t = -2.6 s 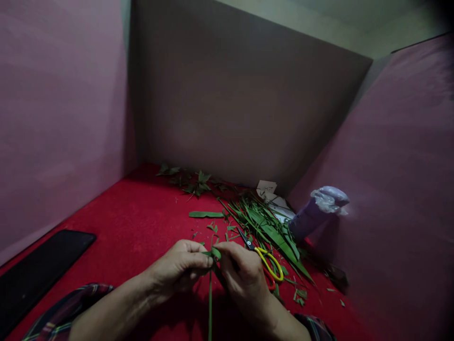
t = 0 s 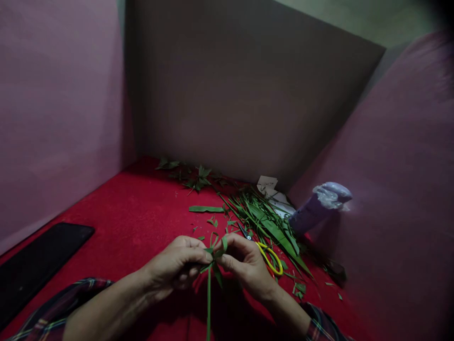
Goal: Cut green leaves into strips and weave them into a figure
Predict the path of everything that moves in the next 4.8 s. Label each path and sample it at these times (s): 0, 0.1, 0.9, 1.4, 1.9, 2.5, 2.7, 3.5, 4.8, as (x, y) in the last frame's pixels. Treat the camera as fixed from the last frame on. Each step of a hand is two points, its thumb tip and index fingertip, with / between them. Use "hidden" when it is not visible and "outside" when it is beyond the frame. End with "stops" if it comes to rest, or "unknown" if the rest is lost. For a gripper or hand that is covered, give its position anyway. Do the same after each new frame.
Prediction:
partly woven green leaf figure: (214, 255) (214, 255) (213, 253) (215, 255) (214, 254) (212, 251) (214, 253) (215, 254) (219, 271)
left hand: (211, 257)/(200, 263) (211, 255)/(199, 262) (216, 254)/(203, 260) (218, 256)/(204, 263) (217, 254)/(204, 262) (214, 251)/(202, 259) (216, 257)/(205, 263) (217, 256)/(206, 263) (213, 279)/(206, 279)
right hand: (218, 259)/(217, 254) (217, 260)/(218, 253) (218, 249)/(221, 255) (218, 253)/(225, 259) (217, 252)/(223, 256) (226, 240)/(225, 246) (222, 244)/(222, 250) (223, 240)/(221, 248) (227, 245)/(227, 245)

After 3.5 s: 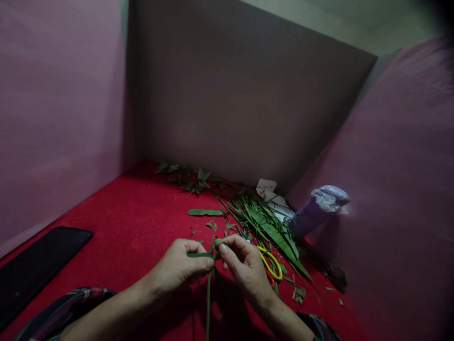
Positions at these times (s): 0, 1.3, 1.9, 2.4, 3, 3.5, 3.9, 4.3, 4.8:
partly woven green leaf figure: (214, 259) (218, 276) (214, 257) (212, 249) (215, 254) (217, 262) (214, 252) stops
left hand: (216, 260)/(205, 267) (212, 284)/(205, 284) (216, 261)/(203, 266) (213, 250)/(202, 259) (216, 259)/(205, 266) (218, 266)/(207, 272) (215, 254)/(204, 262) stops
right hand: (221, 244)/(220, 252) (226, 249)/(225, 249) (223, 246)/(217, 254) (216, 260)/(224, 265) (227, 251)/(222, 231) (224, 244)/(219, 243) (221, 249)/(216, 254) (216, 258)/(224, 266) (223, 256)/(220, 256)

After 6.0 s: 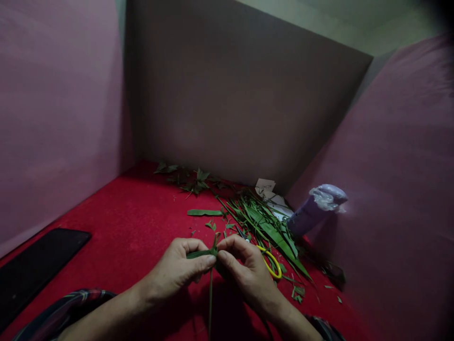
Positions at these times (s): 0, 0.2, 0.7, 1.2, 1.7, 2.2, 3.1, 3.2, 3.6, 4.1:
left hand: (217, 257)/(205, 267) (217, 259)/(206, 268) (215, 251)/(206, 266) (217, 259)/(214, 259) (216, 258)/(209, 262) (216, 262)/(213, 262) (216, 261)/(208, 263) stops
right hand: (219, 253)/(219, 256) (219, 253)/(218, 259) (216, 253)/(221, 259) (213, 257)/(221, 263) (216, 258)/(218, 267) (218, 260)/(222, 271) (217, 262)/(221, 273) (216, 263)/(221, 274) (217, 259)/(218, 271) (219, 258)/(216, 265)

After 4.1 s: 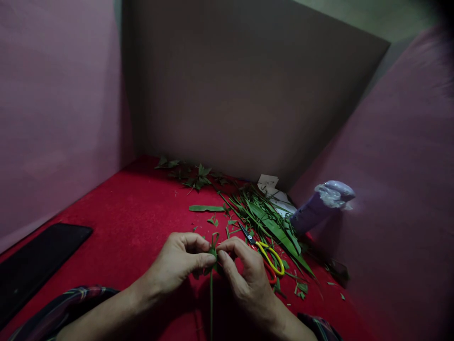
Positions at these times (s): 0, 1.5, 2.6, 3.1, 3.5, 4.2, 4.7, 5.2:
left hand: (217, 259)/(210, 260) (216, 264)/(209, 259) (217, 260)/(211, 258) (219, 262)/(215, 259) (218, 257)/(211, 257) (217, 249)/(211, 259) (219, 258)/(212, 257) (214, 259)/(223, 258)
right hand: (222, 255)/(218, 262) (217, 258)/(223, 265) (219, 254)/(221, 265) (219, 254)/(222, 265) (225, 243)/(223, 261) (217, 257)/(224, 263) (217, 256)/(223, 262) (232, 243)/(231, 258)

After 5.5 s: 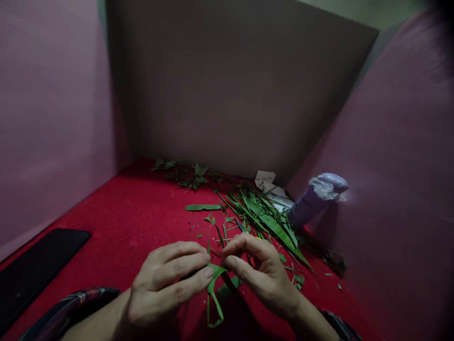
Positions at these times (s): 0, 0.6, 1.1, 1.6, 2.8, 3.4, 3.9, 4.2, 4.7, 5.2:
partly woven green leaf figure: (215, 276) (213, 282) (210, 258) (210, 258) (208, 265) (205, 268) (208, 271) (208, 267) (207, 265) (206, 263)
left hand: (200, 282)/(215, 276) (203, 285)/(219, 279) (213, 264)/(206, 260) (213, 264)/(203, 257) (213, 271)/(209, 260) (208, 272)/(203, 267) (213, 287)/(210, 270) (210, 274)/(209, 262) (207, 267)/(202, 255) (206, 269)/(203, 253)
right hand: (227, 258)/(224, 259) (228, 277)/(217, 279) (220, 259)/(219, 266) (215, 257)/(218, 262) (211, 262)/(215, 268) (207, 272)/(211, 272) (211, 272)/(214, 274) (209, 269)/(215, 268) (210, 290)/(214, 267) (218, 270)/(211, 277)

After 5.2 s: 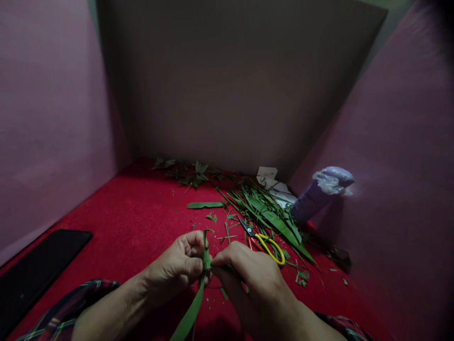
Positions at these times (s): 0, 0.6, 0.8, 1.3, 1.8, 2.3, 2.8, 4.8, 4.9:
partly woven green leaf figure: (206, 262) (215, 278) (214, 277) (213, 278) (213, 280) (215, 278) (214, 277) (215, 281) (215, 281)
left hand: (206, 268)/(203, 252) (202, 278)/(219, 285) (202, 278)/(221, 283) (205, 277)/(222, 295) (202, 274)/(207, 289) (207, 276)/(209, 290) (205, 280)/(210, 289) (198, 285)/(213, 293) (193, 305)/(212, 305)
right hand: (219, 269)/(212, 276) (227, 265)/(217, 265) (232, 271)/(216, 265) (228, 269)/(222, 278) (231, 273)/(225, 285) (228, 271)/(224, 283) (227, 281)/(222, 292) (232, 293)/(223, 316) (236, 296)/(227, 318)

